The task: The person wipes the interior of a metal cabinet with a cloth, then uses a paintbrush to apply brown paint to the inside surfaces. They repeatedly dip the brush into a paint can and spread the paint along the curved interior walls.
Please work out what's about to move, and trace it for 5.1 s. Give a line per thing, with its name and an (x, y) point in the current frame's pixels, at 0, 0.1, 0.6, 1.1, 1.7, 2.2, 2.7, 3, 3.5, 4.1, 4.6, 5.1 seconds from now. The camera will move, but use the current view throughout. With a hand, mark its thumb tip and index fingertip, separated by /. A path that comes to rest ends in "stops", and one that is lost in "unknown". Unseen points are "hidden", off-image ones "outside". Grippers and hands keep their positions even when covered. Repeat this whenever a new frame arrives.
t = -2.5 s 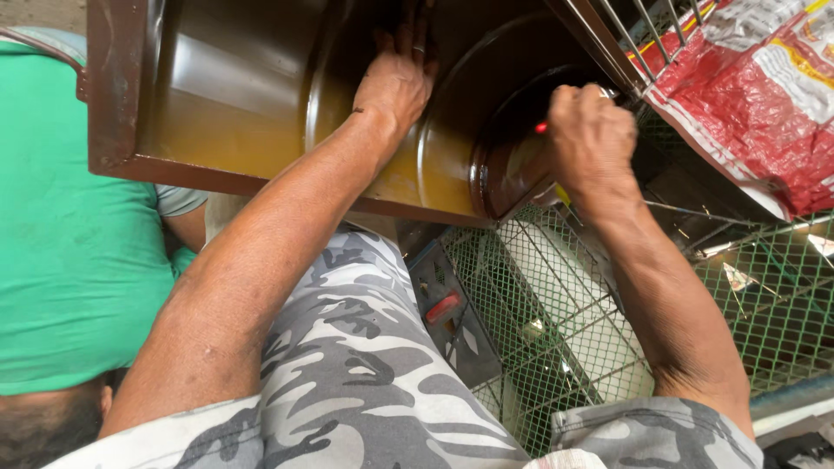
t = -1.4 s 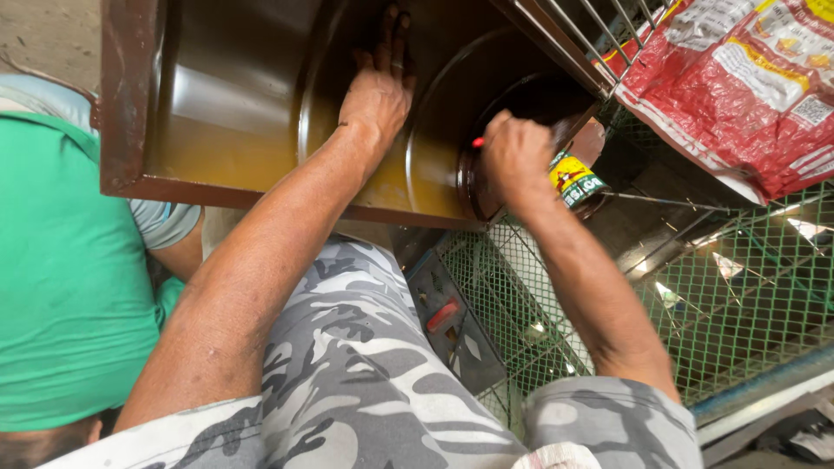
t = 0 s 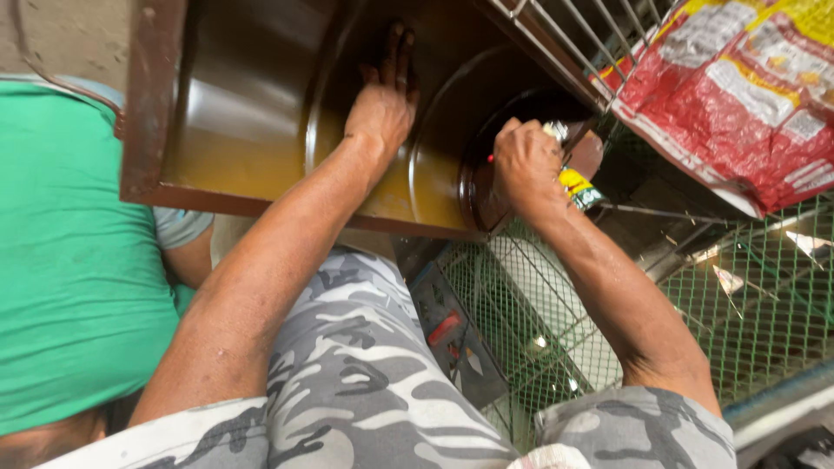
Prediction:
paintbrush with red-tipped handle: (532, 142) (528, 139) (538, 127) (471, 197) (512, 164) (483, 181) (518, 133) (494, 179) (521, 118) (511, 170) (494, 196) (534, 144)
right hand: (515, 152)/(525, 137) (519, 144)/(525, 133) (526, 162)/(533, 130) (474, 194)/(471, 187) (510, 159)/(510, 143) (475, 179)/(477, 177) (518, 133)/(521, 121) (504, 172)/(494, 154) (526, 123)/(521, 116) (510, 172)/(505, 166) (499, 190)/(494, 180) (516, 135)/(522, 132)

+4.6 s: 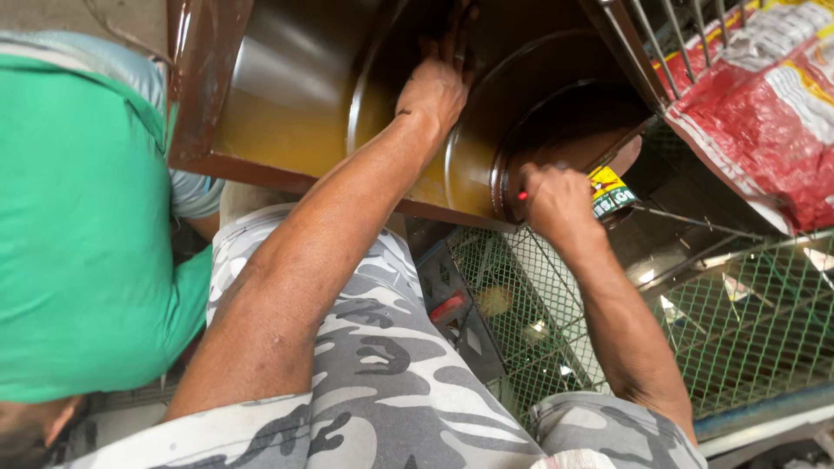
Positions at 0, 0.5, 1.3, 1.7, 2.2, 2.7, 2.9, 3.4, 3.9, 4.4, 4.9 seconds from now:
paintbrush with red-tipped handle: (532, 190) (587, 141) (529, 181) (563, 125) (551, 177) (561, 152) (536, 184) (560, 153) (511, 183) (551, 112) (611, 126)
left hand: (446, 86)/(470, 41) (451, 80)/(466, 39) (446, 77)/(467, 38) (448, 82)/(467, 39) (460, 75)/(473, 41) (451, 83)/(473, 46) (457, 76)/(472, 39) (459, 75)/(475, 31) (464, 71)/(477, 33) (459, 80)/(483, 44) (455, 75)/(487, 41)
right hand: (537, 185)/(534, 173) (570, 130)/(577, 127) (521, 177)/(523, 172) (561, 132)/(559, 123) (546, 169)/(547, 161) (552, 159)/(555, 152) (545, 171)/(536, 162) (547, 142)/(554, 139) (507, 168)/(511, 170) (548, 118)/(554, 117) (587, 155)/(591, 143)

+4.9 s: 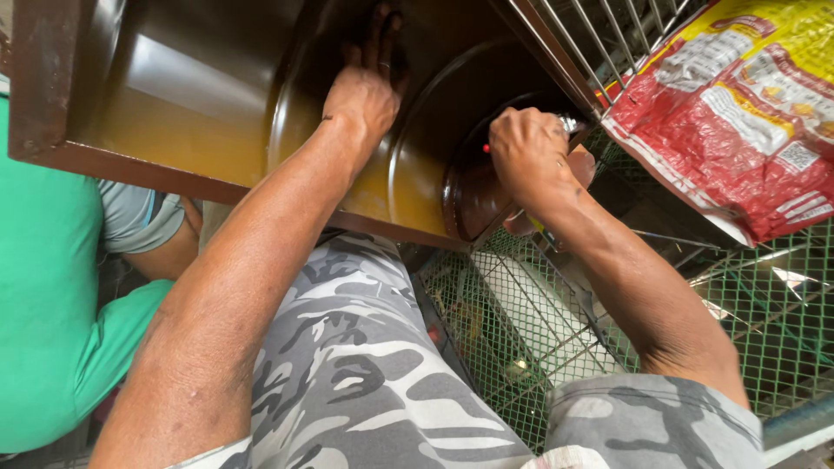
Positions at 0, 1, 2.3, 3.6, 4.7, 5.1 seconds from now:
paintbrush with red-tipped handle: (534, 134) (507, 157) (460, 206) (478, 198) (470, 143) (461, 192)
left hand: (380, 99)/(408, 66) (383, 93)/(400, 57) (362, 116)/(375, 66) (362, 112)/(378, 66) (359, 120)/(395, 59) (367, 110)/(381, 67)
right hand: (516, 164)/(518, 152) (497, 194)/(481, 153) (453, 207)/(455, 200) (467, 200)/(466, 197) (461, 144)/(460, 138) (455, 194)/(452, 185)

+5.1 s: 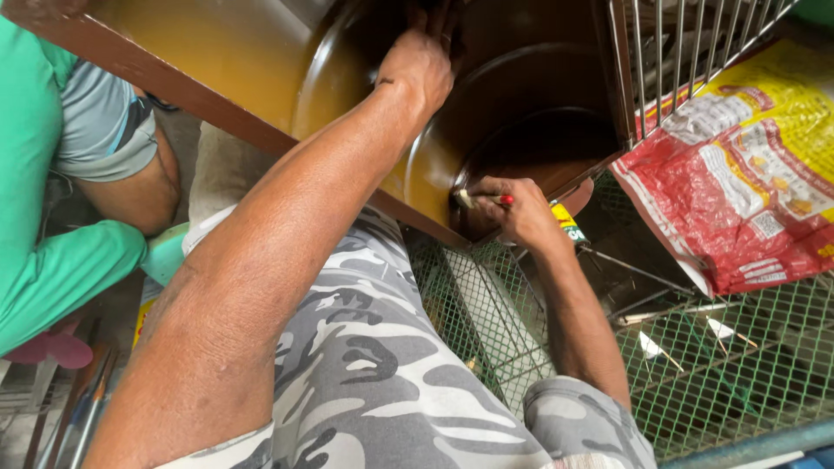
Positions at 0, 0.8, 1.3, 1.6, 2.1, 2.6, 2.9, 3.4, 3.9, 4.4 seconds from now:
paintbrush with red-tipped handle: (483, 199) (557, 160) (555, 147) (495, 164) (540, 169) (475, 231) (568, 159) (462, 217) (489, 216) (495, 210)
left hand: (410, 91)/(435, 51) (414, 96)/(444, 50) (416, 91)/(450, 48) (414, 94)/(437, 54) (413, 92)/(451, 49) (402, 100)/(433, 62) (406, 96)/(424, 63) (425, 87)/(436, 60) (421, 89)/(442, 54) (431, 86)/(452, 59)
right hand: (478, 199)/(476, 190) (559, 174)/(557, 154) (555, 158)/(553, 145) (483, 163)/(483, 160) (535, 167)/(534, 164) (483, 225)/(489, 223) (556, 176)/(552, 168) (459, 226)/(462, 216) (478, 211)/(484, 200) (483, 213)/(495, 202)

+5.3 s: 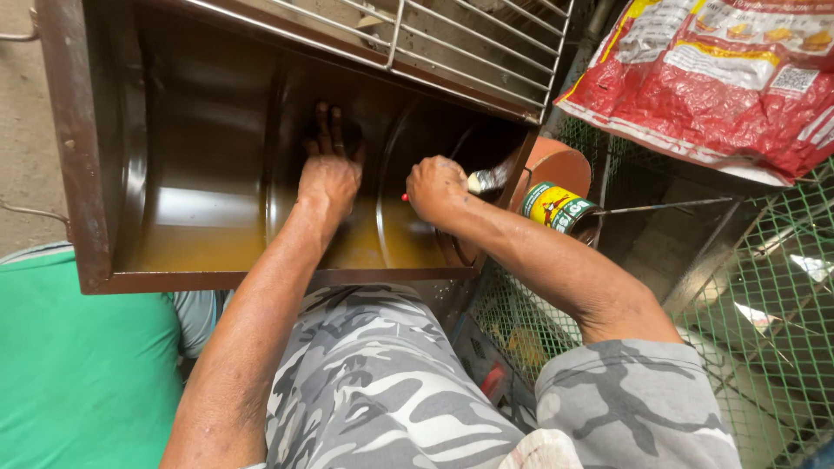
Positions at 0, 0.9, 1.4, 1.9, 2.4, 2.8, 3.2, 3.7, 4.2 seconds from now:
paintbrush with red-tipped handle: (459, 186) (447, 208) (423, 239) (450, 174) (433, 200) (436, 228) (435, 231) (432, 227) (429, 214)
right hand: (435, 194)/(439, 190) (421, 214)/(425, 210) (411, 244)/(419, 236) (452, 174)/(450, 168) (427, 203)/(428, 199) (432, 235)/(431, 229) (432, 237)/(430, 233) (428, 225)/(424, 214) (423, 221)/(424, 215)

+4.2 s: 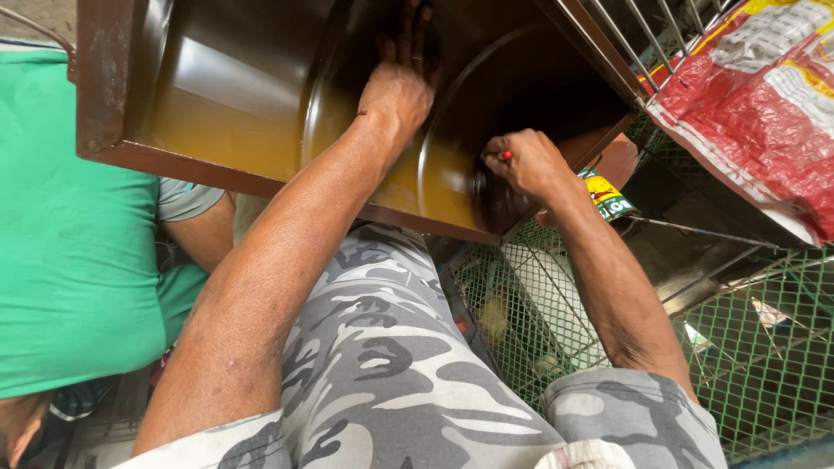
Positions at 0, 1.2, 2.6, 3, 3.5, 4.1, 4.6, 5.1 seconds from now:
paintbrush with red-tipped handle: (495, 159) (513, 135) (496, 169) (506, 140) (493, 185) (540, 113) (536, 146) (540, 130)
left hand: (412, 93)/(442, 56) (413, 97)/(440, 58) (404, 108)/(435, 60) (408, 105)/(440, 57) (415, 96)/(439, 55) (409, 95)/(443, 57) (418, 90)/(440, 54) (417, 97)/(448, 61)
right hand: (488, 165)/(488, 158) (508, 133)/(502, 138) (495, 160)/(493, 165) (500, 128)/(505, 137) (487, 183)/(485, 187) (536, 128)/(542, 124) (510, 160)/(514, 156) (533, 149)/(544, 139)

